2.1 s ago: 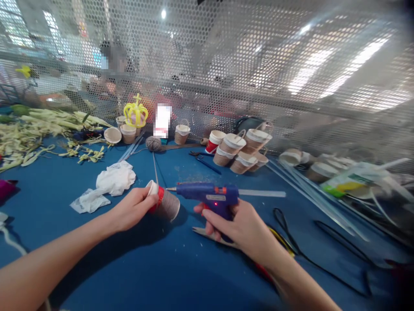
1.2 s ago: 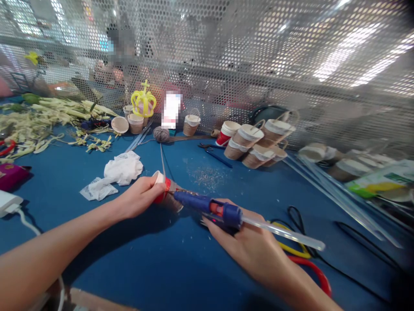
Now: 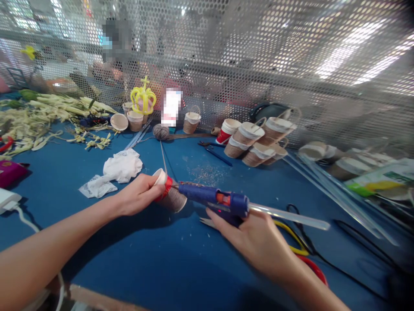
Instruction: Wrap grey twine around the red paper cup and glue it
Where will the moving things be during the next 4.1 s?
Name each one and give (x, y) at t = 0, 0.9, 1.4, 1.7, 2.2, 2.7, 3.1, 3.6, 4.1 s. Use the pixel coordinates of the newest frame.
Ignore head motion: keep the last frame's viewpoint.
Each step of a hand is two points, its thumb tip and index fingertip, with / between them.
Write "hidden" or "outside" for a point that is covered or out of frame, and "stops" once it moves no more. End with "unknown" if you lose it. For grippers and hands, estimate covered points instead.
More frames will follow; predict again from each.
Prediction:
blue hot glue gun: (216, 200) (217, 190) (216, 188) (218, 191) (208, 209) (207, 212) (209, 211) (215, 196) (213, 185)
left hand: (165, 186)/(167, 200) (164, 190)/(160, 203) (164, 190)/(162, 203) (165, 189)/(162, 203) (168, 185)/(178, 198) (167, 184)/(176, 196) (170, 182)/(179, 197) (164, 186)/(167, 200) (165, 190)/(159, 203)
right hand: (210, 210)/(209, 211) (209, 202)/(216, 213) (208, 201)/(218, 215) (210, 204)/(216, 212) (207, 217)/(206, 220) (207, 217)/(202, 216) (211, 217)/(203, 215) (209, 206)/(213, 213) (204, 198)/(213, 211)

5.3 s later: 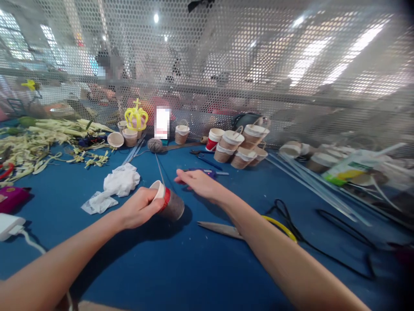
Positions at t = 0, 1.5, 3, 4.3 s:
red paper cup wrapped in grey twine: (168, 201) (175, 209) (171, 196) (169, 201)
left hand: (163, 199)/(158, 212) (169, 202)/(171, 212) (172, 206)/(172, 200) (168, 191)/(173, 197)

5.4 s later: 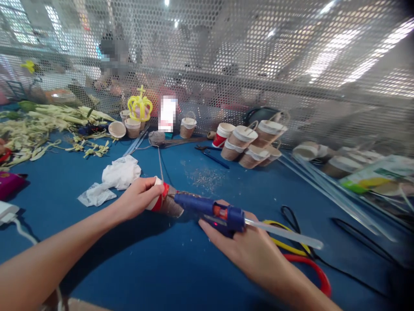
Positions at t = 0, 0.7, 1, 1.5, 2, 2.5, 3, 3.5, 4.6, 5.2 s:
blue hot glue gun: (212, 211) (206, 222) (206, 224) (212, 217) (214, 215) (215, 212) (216, 213) (218, 201) (214, 212) (201, 228)
left hand: (166, 188)/(166, 198) (166, 188)/(165, 197) (167, 186)/(166, 198) (168, 189)/(177, 201) (170, 190)/(180, 200) (168, 191)/(179, 202) (167, 191)/(177, 202) (166, 193)/(172, 205) (167, 189)/(175, 201) (168, 188)/(171, 202)
right hand: (203, 219)/(204, 224) (203, 226)/(205, 233) (204, 228)/(206, 233) (205, 219)/(209, 226) (204, 224)/(210, 232) (206, 224)/(211, 231) (213, 214)/(206, 222) (208, 213)/(226, 233) (207, 220)/(213, 229) (203, 233)/(204, 241)

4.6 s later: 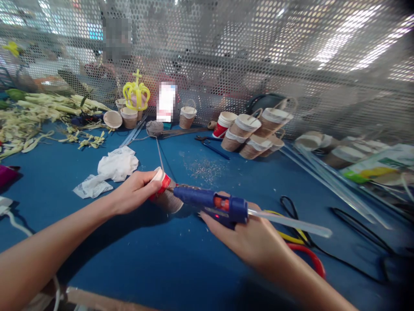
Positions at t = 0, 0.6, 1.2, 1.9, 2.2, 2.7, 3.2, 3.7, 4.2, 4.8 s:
blue hot glue gun: (213, 204) (200, 220) (213, 205) (210, 187) (217, 171) (212, 162) (216, 164) stops
left hand: (164, 181)/(173, 192) (165, 180)/(168, 194) (166, 179)/(174, 191) (165, 179)/(164, 193) (166, 180)/(164, 193) (165, 181)/(164, 193) (165, 186)/(157, 197) (167, 178)/(165, 183) (168, 180)/(165, 186) (169, 182)/(168, 189)
right hand: (206, 211)/(211, 220) (201, 224)/(202, 232) (204, 211)/(207, 217) (202, 197)/(207, 206) (210, 184)/(215, 187) (212, 166)/(212, 170) (158, 159)/(157, 168) (175, 162)/(174, 163) (173, 165)/(174, 164) (176, 162)/(177, 162)

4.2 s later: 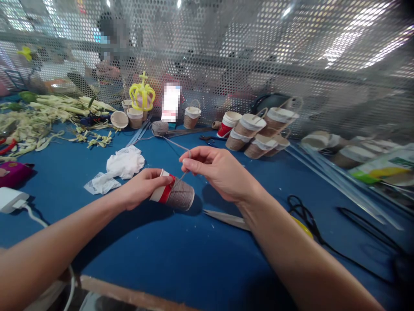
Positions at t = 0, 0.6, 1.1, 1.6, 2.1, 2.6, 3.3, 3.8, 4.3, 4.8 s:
red paper cup wrapped in grey twine: (173, 192) (176, 194) (180, 196) (181, 194) (181, 193) (173, 180) (178, 175) (186, 188) (179, 193) (177, 193)
left hand: (175, 178)/(172, 184) (176, 180)/(174, 187) (177, 182)/(177, 191) (175, 183)/(179, 186) (174, 185)/(178, 190) (167, 168)/(170, 173) (178, 188)/(179, 173) (182, 207)/(188, 188) (180, 185)/(181, 189) (179, 184)/(176, 195)
right hand: (181, 163)/(182, 162) (183, 160)/(184, 161) (181, 162)/(181, 163) (179, 166)/(180, 167) (177, 169)/(176, 170) (186, 154)/(183, 165) (187, 172)/(184, 168) (192, 201)/(199, 175) (192, 210)/(186, 192) (180, 206)/(188, 178)

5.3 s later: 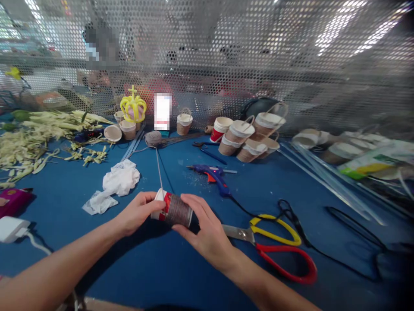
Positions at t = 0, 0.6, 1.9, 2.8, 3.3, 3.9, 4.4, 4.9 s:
red paper cup wrapped in grey twine: (173, 209) (173, 211) (170, 200) (169, 197) (165, 192) (161, 193) stops
blue hot glue gun: (211, 173) (211, 173) (212, 170) (219, 169) (211, 186) (200, 202) (200, 204) (199, 206)
left hand: (169, 202)/(172, 206) (172, 200)/(172, 213) (168, 191)/(172, 194) (170, 182)/(168, 192) (166, 180)/(164, 188) stops
right hand: (177, 224)/(179, 196) (176, 229)/(179, 199) (216, 179)/(219, 174) (208, 183)/(204, 187) (201, 198)/(208, 208) (196, 206)/(196, 212) (196, 209)/(197, 214) (199, 210)/(198, 216)

